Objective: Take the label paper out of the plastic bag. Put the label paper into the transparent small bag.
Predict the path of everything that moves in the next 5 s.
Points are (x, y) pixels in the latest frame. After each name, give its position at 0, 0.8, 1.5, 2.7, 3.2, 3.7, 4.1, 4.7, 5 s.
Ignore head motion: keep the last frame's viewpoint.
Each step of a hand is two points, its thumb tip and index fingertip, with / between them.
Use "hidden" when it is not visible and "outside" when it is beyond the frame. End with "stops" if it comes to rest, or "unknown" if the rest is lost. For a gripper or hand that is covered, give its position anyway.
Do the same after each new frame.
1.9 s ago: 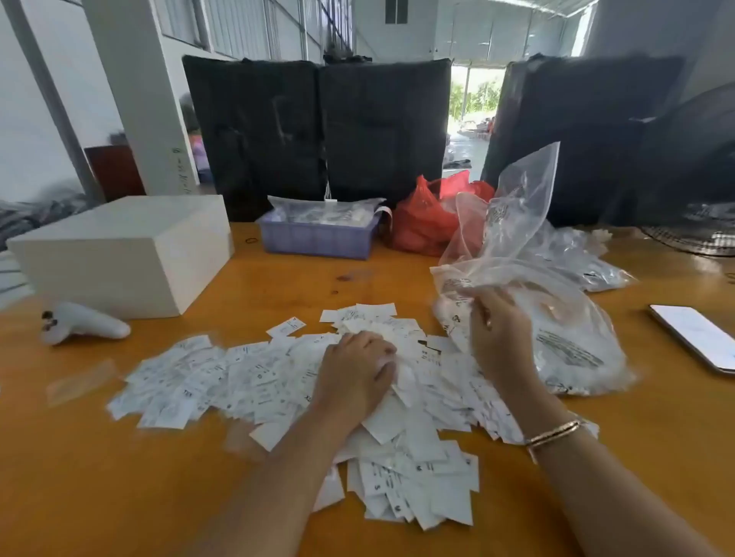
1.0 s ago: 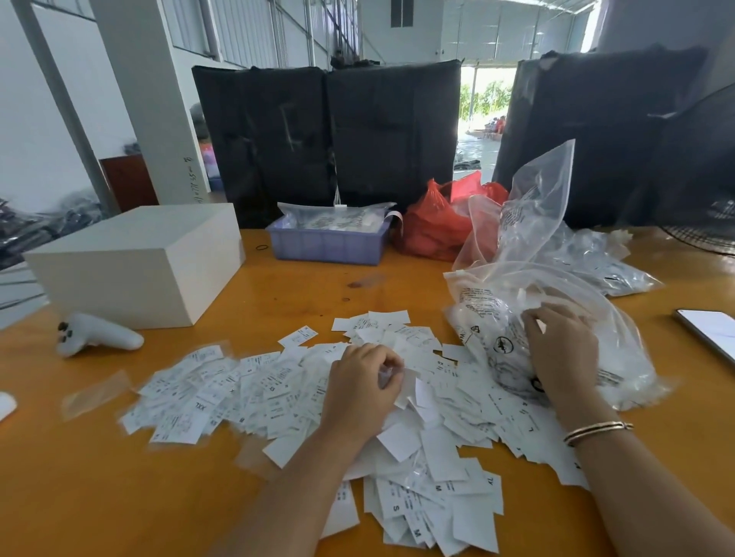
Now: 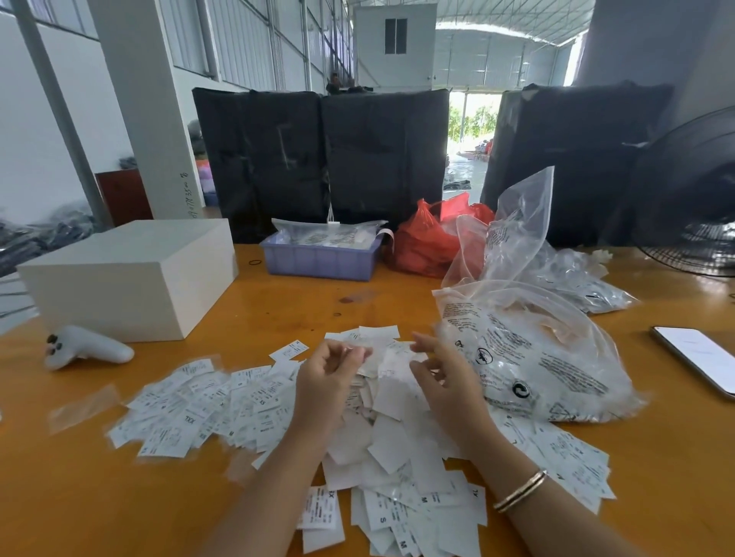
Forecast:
small transparent bag: (358, 354) (368, 354) (376, 355) (378, 357) (383, 366) (382, 362) (383, 359) (382, 363) (388, 369)
white printed paper label: hidden (419, 355) (405, 359) (404, 356) (396, 370) (410, 351) (407, 353) (395, 369) (398, 370)
left hand: (360, 347)/(361, 353) (351, 341)/(358, 341) (368, 352)/(366, 338) (379, 354)/(375, 344) (381, 359)/(378, 352) (376, 361)/(369, 342) (378, 361)/(371, 340) (375, 354)/(371, 344) (374, 353)/(374, 350)
right hand: (408, 360)/(403, 335) (431, 356)/(424, 339) (410, 359)/(400, 348) (405, 366)/(405, 344) (394, 374)/(390, 343) (415, 356)/(420, 352) (413, 357)/(422, 353) (400, 371)/(402, 371) (400, 372)/(400, 367)

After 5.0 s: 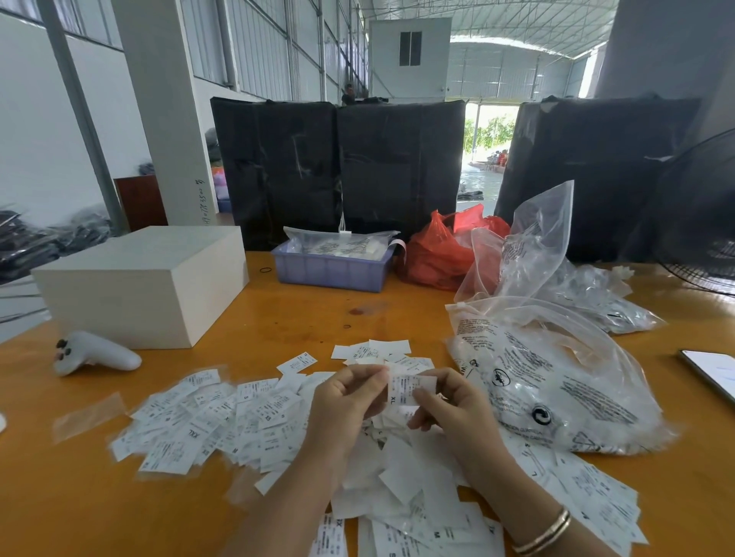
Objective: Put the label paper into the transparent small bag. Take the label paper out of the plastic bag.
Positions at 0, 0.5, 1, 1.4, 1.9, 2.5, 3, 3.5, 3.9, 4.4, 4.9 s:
small transparent bag: (400, 388) (394, 386) (315, 365) hidden hidden hidden hidden hidden hidden hidden hidden
white printed paper label: (410, 389) (396, 387) (315, 366) hidden hidden hidden hidden hidden hidden hidden hidden
small transparent bag: hidden hidden hidden hidden hidden (500, 349) (394, 391) (335, 354) (353, 357) (361, 365) (386, 374)
left hand: (385, 371)/(385, 368) (390, 377)/(388, 369) (335, 352)/(321, 342) (270, 392)/(256, 360) (402, 409)/(414, 402) (406, 410)/(419, 403) (386, 366)/(393, 375) (344, 357)/(348, 354) (351, 365)/(363, 362) (357, 365)/(370, 359) (379, 379)/(383, 367)
right hand: (412, 391)/(412, 386) (414, 387)/(413, 383) (439, 370)/(428, 362) (562, 342)/(543, 323) (532, 366)/(532, 367) (500, 343)/(501, 342) (406, 399)/(403, 386) (406, 380)/(400, 382) (394, 390)/(399, 371) (386, 380)/(395, 382) (423, 352)/(432, 364)

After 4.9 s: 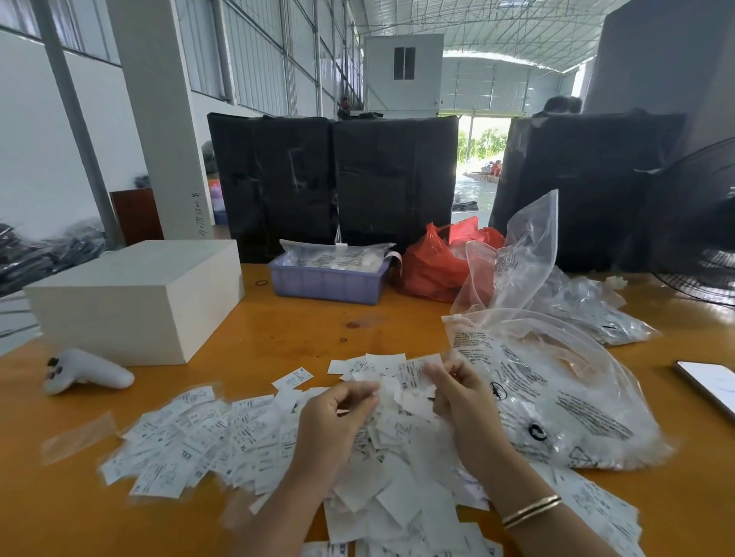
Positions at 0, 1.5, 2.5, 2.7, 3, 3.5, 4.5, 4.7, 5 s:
small transparent bag: (382, 390) (387, 397) (386, 399) (383, 392) (382, 396) (376, 405) (397, 400) (374, 390) (379, 398)
white printed paper label: (419, 371) (409, 374) (400, 386) (387, 384) (385, 389) (378, 402) (417, 389) (410, 390) (407, 398)
left hand: (376, 396)/(380, 384) (382, 390)/(387, 390) (385, 393)/(383, 389) (379, 390)/(375, 379) (381, 390)/(375, 380) (371, 386)/(375, 383) (404, 395)/(393, 383) (386, 382)/(369, 362) (365, 390)/(372, 387)
right hand: (420, 368)/(429, 380) (411, 370)/(415, 393) (390, 389)/(393, 409) (400, 380)/(398, 379) (396, 386)/(394, 374) (387, 396)/(372, 397) (404, 399)/(403, 366) (398, 403)/(396, 368) (403, 398)/(395, 375)

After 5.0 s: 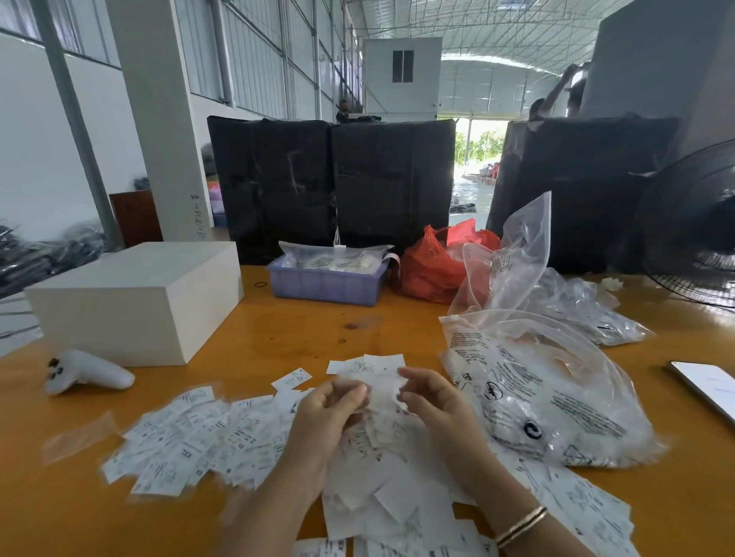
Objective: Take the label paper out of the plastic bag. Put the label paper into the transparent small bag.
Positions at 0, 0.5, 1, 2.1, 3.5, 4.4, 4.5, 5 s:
white printed paper label: (404, 397) (400, 397) (413, 394) (420, 368) (420, 359) (418, 366) (416, 369) (412, 372)
left hand: (363, 390)/(370, 387) (361, 388)/(364, 379) (399, 407)/(382, 389) (383, 396)/(375, 394) (391, 399)/(391, 385) (380, 386)/(388, 381) stops
right hand: (401, 398)/(393, 375) (382, 402)/(389, 406) (378, 403)/(375, 384) (416, 366)/(442, 328) (418, 358)/(426, 340) (412, 363)/(419, 347) (413, 366)/(417, 351) (409, 368)/(413, 353)

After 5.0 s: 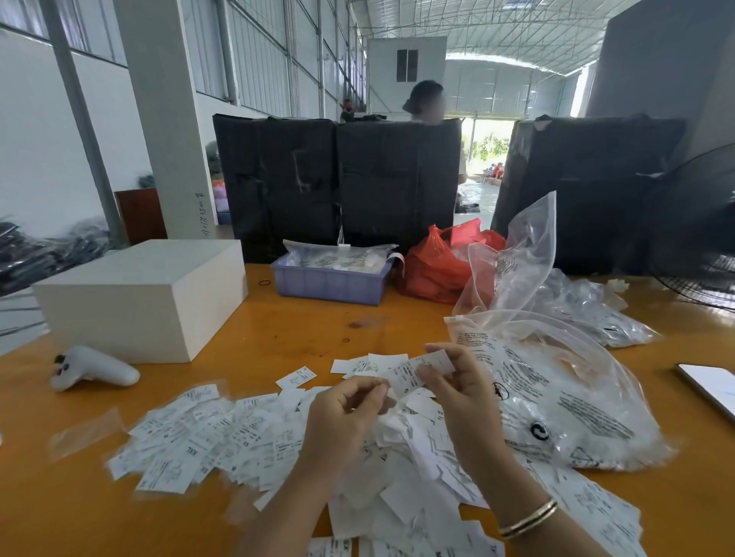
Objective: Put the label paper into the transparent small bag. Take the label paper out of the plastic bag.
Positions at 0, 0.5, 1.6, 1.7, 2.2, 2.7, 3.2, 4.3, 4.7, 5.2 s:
small transparent bag: hidden hidden hidden hidden hidden (509, 337) (396, 411) (387, 397) (393, 390) (386, 387)
left hand: (383, 386)/(389, 384) (387, 385)/(395, 381) (250, 399)/(244, 382) (261, 394)/(257, 374) (350, 402)/(356, 394) (373, 398)/(382, 390) (409, 414)/(408, 404) (389, 400)/(390, 404) (395, 403)/(393, 390) (388, 390)/(396, 393)
right hand: (415, 367)/(419, 352) (405, 385)/(407, 356) (559, 338)/(542, 327) (559, 358)/(550, 355) (541, 365)/(543, 378) (513, 327)/(507, 337) (399, 408)/(399, 420) (437, 383)/(438, 385) (422, 386)/(429, 375) (423, 386)/(425, 377)

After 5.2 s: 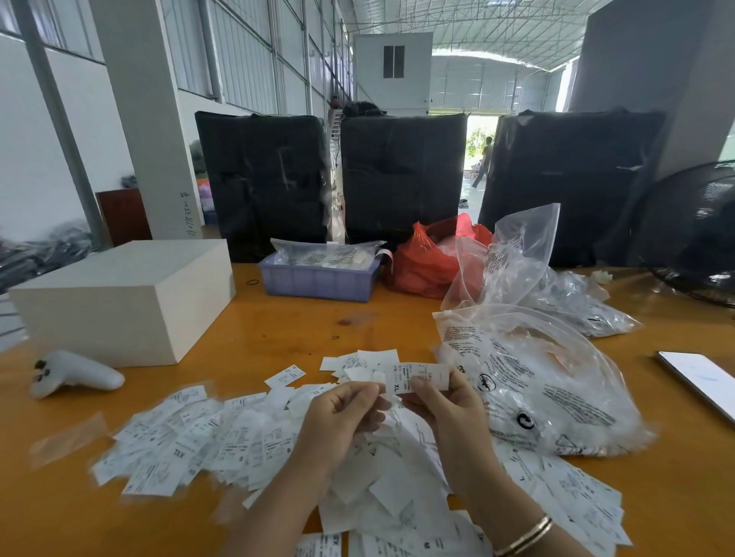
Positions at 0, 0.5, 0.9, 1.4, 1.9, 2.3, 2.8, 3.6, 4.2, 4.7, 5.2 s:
small transparent bag: (373, 382) (374, 390) (384, 398) (380, 402) (278, 405) hidden hidden hidden hidden hidden hidden
white printed paper label: (417, 378) (412, 391) (395, 390) (382, 401) (280, 406) hidden hidden hidden hidden hidden hidden
small transparent bag: hidden hidden hidden hidden hidden hidden (475, 314) (383, 405) (361, 383) (360, 381) (368, 390)
white printed paper label: hidden hidden hidden hidden hidden hidden hidden hidden hidden (406, 375) (437, 371)
left hand: (375, 385)/(383, 388) (373, 384)/(377, 385) (383, 395)/(382, 389) (375, 388)/(379, 387) (273, 379)/(274, 380) (307, 390)/(306, 381) (356, 390)/(359, 390) (378, 411)/(381, 396) (358, 388)/(361, 382) (355, 383)/(360, 380) (378, 398)/(372, 386)
right hand: (410, 380)/(412, 372) (403, 392)/(404, 389) (407, 387)/(406, 372) (390, 400)/(378, 397) (494, 335)/(479, 325) (519, 370)/(518, 379) (486, 329)/(482, 327) (389, 422)/(385, 384) (401, 408)/(393, 396) (406, 381)/(399, 393) (422, 390)/(425, 376)

